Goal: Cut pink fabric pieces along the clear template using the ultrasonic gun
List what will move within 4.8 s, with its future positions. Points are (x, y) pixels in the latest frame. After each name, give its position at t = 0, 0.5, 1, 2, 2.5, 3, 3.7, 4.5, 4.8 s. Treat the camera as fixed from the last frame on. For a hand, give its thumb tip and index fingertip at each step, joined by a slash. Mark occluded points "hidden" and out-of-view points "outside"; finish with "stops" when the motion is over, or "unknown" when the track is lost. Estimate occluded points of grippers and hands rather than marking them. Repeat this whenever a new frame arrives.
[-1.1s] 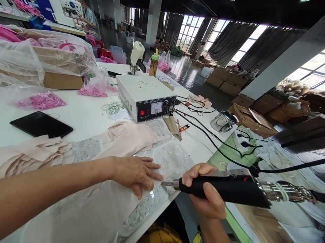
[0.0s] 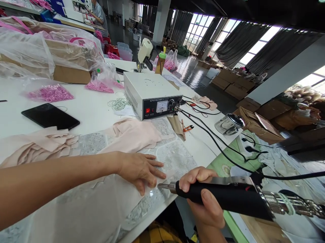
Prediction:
black ultrasonic gun: (226, 197) (225, 200) (220, 205) (216, 208) (242, 196) (225, 174) (208, 159) (206, 162) (206, 163)
pale pink fabric piece: (89, 209) (89, 209) (89, 209) (89, 209) (93, 227) (124, 205) (137, 193) (135, 189) (135, 191)
left hand: (142, 197)/(150, 194) (142, 197)/(148, 192) (142, 196)/(147, 192) (142, 196)/(149, 193) (139, 192)/(145, 186) (138, 207)/(149, 192) (140, 189)/(147, 183) (142, 181)/(145, 180) (142, 181)/(144, 180)
right hand: (206, 189)/(201, 181) (205, 193)/(199, 185) (198, 197)/(193, 189) (189, 203)/(184, 195) (223, 188)/(214, 178) (209, 167)/(204, 163) (197, 155)/(191, 153) (193, 159)/(187, 154) (193, 159)/(187, 154)

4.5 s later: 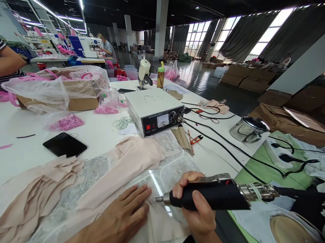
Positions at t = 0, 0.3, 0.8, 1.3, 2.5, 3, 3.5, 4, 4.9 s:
black ultrasonic gun: (213, 196) (213, 197) (207, 194) (205, 192) (209, 190) (230, 207) (229, 197) (204, 180) (215, 187)
left hand: (143, 214)/(147, 211) (144, 213)/(147, 212) (143, 213)/(147, 212) (144, 213)/(147, 212) (144, 214)/(152, 202) (146, 216)/(156, 201) (148, 214)/(158, 201) (149, 214)/(158, 202) (149, 216)/(160, 203)
right hand: (196, 190)/(189, 183) (196, 191)/(189, 183) (188, 184)/(185, 177) (186, 183)/(183, 176) (190, 183)/(187, 178) (209, 201)/(200, 193) (206, 190)/(200, 181) (182, 177)/(183, 170) (194, 183)/(190, 175)

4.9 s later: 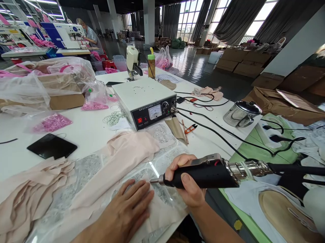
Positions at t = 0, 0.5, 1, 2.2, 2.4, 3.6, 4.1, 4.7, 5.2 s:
black ultrasonic gun: (204, 175) (200, 174) hidden (240, 198) (232, 195) (228, 195) (223, 195) (219, 193) (262, 216)
pale pink fabric piece: (131, 226) (131, 226) (131, 226) (122, 223) (121, 224) (119, 224) (119, 224) (119, 224) (113, 228)
left hand: (144, 208)/(155, 194) (145, 208)/(155, 194) (147, 208)/(156, 195) (142, 205)/(157, 199) (142, 205)/(156, 200) (143, 210)/(155, 203) stops

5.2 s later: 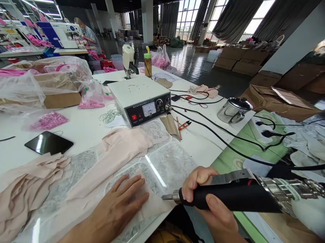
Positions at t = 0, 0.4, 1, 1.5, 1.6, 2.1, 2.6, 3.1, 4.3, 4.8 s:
black ultrasonic gun: (233, 196) (247, 204) (256, 210) (261, 213) (261, 213) (256, 205) (227, 198) (224, 197) (204, 189) hidden
pale pink fabric piece: (107, 217) (103, 217) (94, 220) (95, 223) stops
left hand: (131, 199)/(147, 196) (136, 205)/(150, 198) (142, 209)/(154, 197) (162, 216)/(164, 195) (162, 216)/(166, 195) (165, 224)/(169, 195) (168, 232)/(170, 196) (170, 234)/(168, 195) (170, 232)/(166, 196) (171, 232)/(166, 196)
right hand: (210, 194)/(201, 183) (219, 202)/(210, 189) (224, 205)/(215, 190) (228, 204)/(220, 194) (227, 203)/(220, 193) (228, 198)/(221, 190) (208, 194)/(201, 187) (203, 195)/(198, 190) (185, 187)/(182, 180) unknown

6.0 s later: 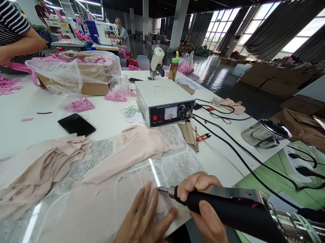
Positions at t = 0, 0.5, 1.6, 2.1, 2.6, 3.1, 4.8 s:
black ultrasonic gun: (229, 209) (247, 211) outside (285, 234) (251, 224) (242, 218) (239, 238)
pale pink fabric piece: (99, 209) (99, 209) (99, 209) (99, 210) (99, 213) (96, 219) (112, 196)
left hand: (174, 240)/(176, 207) (173, 241)/(175, 207) (173, 235)/(174, 215) (149, 214)/(161, 206) (161, 233)/(167, 215) (162, 232)/(169, 215) outside
right hand: (203, 200)/(200, 193) (221, 200)/(214, 189) (265, 233)/(251, 214) (258, 217)/(245, 201) (223, 211)/(215, 199) (215, 206)/(209, 196) unknown

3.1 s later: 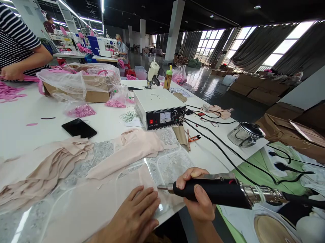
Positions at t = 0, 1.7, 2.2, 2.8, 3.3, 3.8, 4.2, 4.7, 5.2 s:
black ultrasonic gun: (216, 191) (214, 205) (214, 205) (214, 205) (214, 205) (214, 205) (214, 205) (214, 205) (220, 181)
pale pink fabric piece: (101, 206) (110, 199) (51, 156) stops
pale pink fabric piece: (128, 153) (128, 153) (128, 153) (124, 152) (115, 179) (92, 207) (100, 205) (104, 187) (105, 184)
left hand: (158, 217)/(164, 203) outside (81, 201)/(83, 199) (129, 154)/(131, 147) unknown

